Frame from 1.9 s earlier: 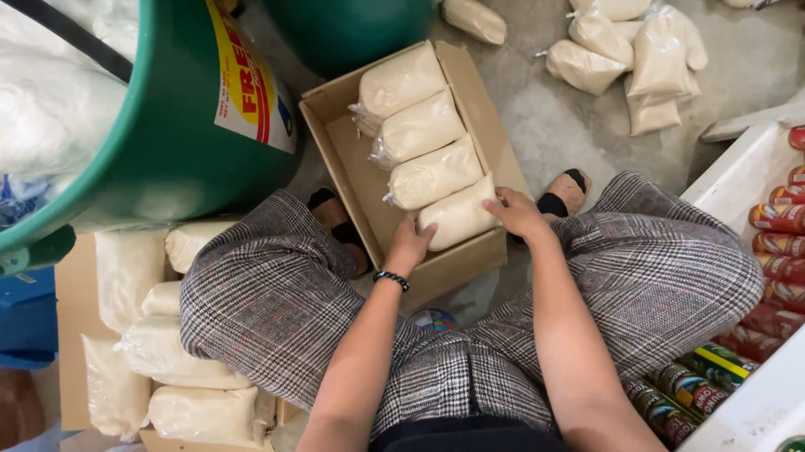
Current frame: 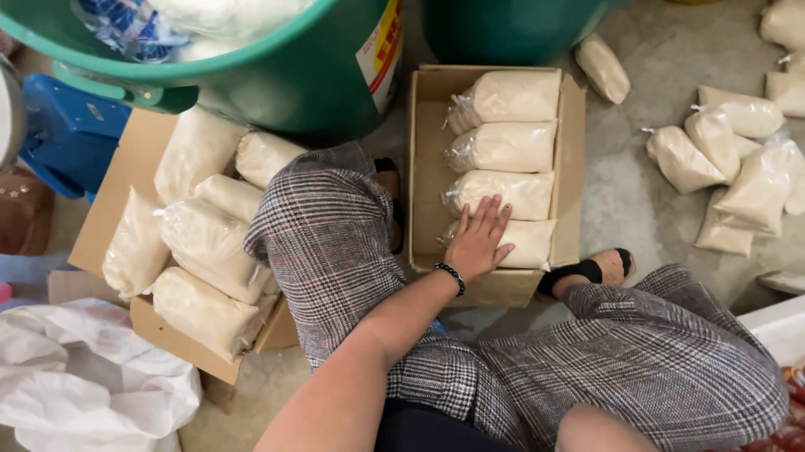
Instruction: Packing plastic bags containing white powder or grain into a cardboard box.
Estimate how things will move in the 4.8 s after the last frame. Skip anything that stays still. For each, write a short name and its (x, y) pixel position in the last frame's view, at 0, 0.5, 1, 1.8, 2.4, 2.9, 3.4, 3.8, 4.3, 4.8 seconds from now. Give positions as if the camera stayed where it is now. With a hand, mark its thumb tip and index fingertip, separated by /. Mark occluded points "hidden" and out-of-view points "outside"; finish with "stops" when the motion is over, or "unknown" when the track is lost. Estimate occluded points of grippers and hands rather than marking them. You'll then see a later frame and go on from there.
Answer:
plastic bag of white powder: (602, 68) (602, 68) (602, 68) (602, 68) (679, 114) (533, 145) (432, 207) (435, 206) (436, 217) (435, 197)
left hand: (513, 246)/(507, 206) (512, 249)/(507, 210) (583, 194)/(577, 159) (606, 112)/(596, 112) (619, 97)/(626, 123) (501, 113)/(506, 106) (437, 159)/(429, 156) (440, 159)/(430, 153) (436, 181)/(432, 174) (447, 186)/(440, 174)

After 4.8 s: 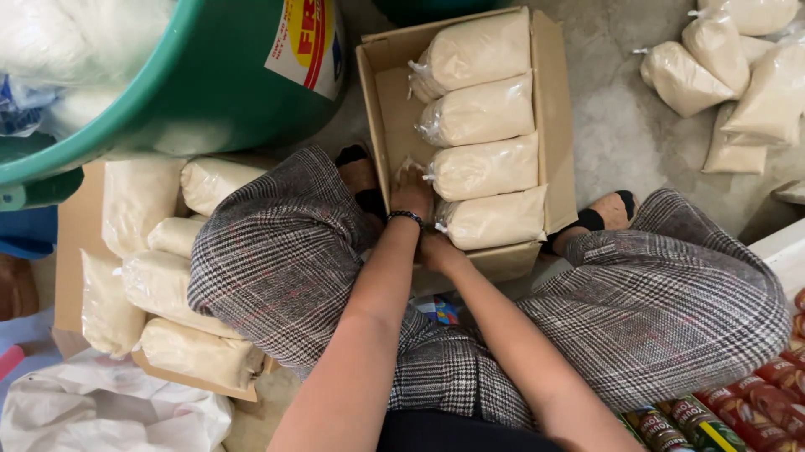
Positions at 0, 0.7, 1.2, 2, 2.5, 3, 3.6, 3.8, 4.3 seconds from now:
plastic bag of white powder: (413, 195) (437, 226) stops
plastic bag of white powder: (682, 79) (682, 79) (682, 79) (682, 79) (689, 79) (664, 101) (582, 152) (520, 218) (510, 207)
left hand: (425, 176)/(415, 163) (404, 160)/(398, 159) (672, 131)/(660, 98) (718, 118)/(717, 85) (661, 127)/(642, 124) (667, 102)/(648, 117) (621, 146)/(597, 115) (547, 192)/(532, 174) (537, 207)/(501, 176)
right hand: (416, 254)/(413, 243) (419, 276)/(422, 272) (683, 143)/(675, 130) (754, 103)/(781, 72) (697, 118)/(744, 90) (700, 101)/(692, 112) (624, 183)/(621, 139) (552, 222)/(546, 204) (547, 192)/(538, 182)

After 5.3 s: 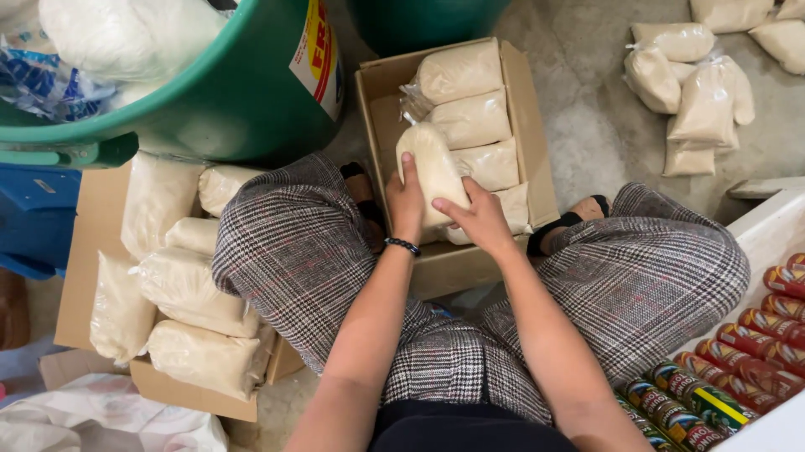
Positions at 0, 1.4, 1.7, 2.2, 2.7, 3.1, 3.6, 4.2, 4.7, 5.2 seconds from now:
open cardboard box: (453, 163) (453, 163) (453, 163) (453, 163) (453, 163) (453, 163) (453, 163) (453, 163) (426, 149) (432, 155)
plastic bag of white powder: (431, 173) (416, 200) (416, 206) (417, 198) (422, 196) (424, 195) (423, 198) (453, 210) stops
left hand: (406, 154)/(415, 169) (406, 197)/(395, 176) (407, 192)/(393, 179) (420, 200)/(412, 183) (424, 218)/(408, 197) (422, 193)/(418, 178) (419, 205)/(418, 181) (406, 180)/(398, 167) (376, 181)/(364, 172) (380, 182)/(369, 177)
right hand: (435, 202)/(444, 188) (423, 248)/(419, 240) (417, 255)/(411, 251) (407, 260)/(404, 253) (405, 254)/(405, 251) (409, 249)/(408, 247) (420, 263)/(417, 259) (437, 238)/(437, 239) (522, 172)/(520, 163) (509, 154)/(518, 144)

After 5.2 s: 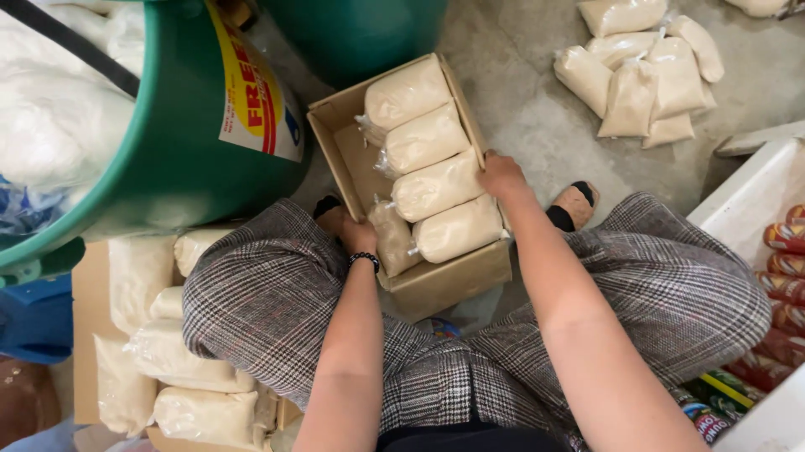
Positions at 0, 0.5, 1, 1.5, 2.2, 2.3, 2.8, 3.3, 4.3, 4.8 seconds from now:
open cardboard box: (409, 182) (409, 186) (421, 192) (449, 182) (444, 182) (444, 180) (454, 167) (466, 163) (461, 163) (466, 153)
left hand: (362, 216)/(351, 212) (364, 217)/(354, 208) (373, 213)/(368, 207) (391, 197)/(377, 183) (371, 246)/(366, 257) (373, 243)/(366, 254) (380, 229)/(373, 239) (378, 212)/(360, 212) (406, 231)/(411, 235) (404, 223)/(407, 224)
right hand: (480, 171)/(488, 160) (483, 174)/(486, 166) (488, 202)/(497, 198) (510, 206)/(518, 207) (501, 231)/(504, 225) (501, 228)/(503, 222) (509, 218)/(504, 221) (512, 218)/(506, 225) (513, 213)/(515, 210) (517, 209)/(519, 203)

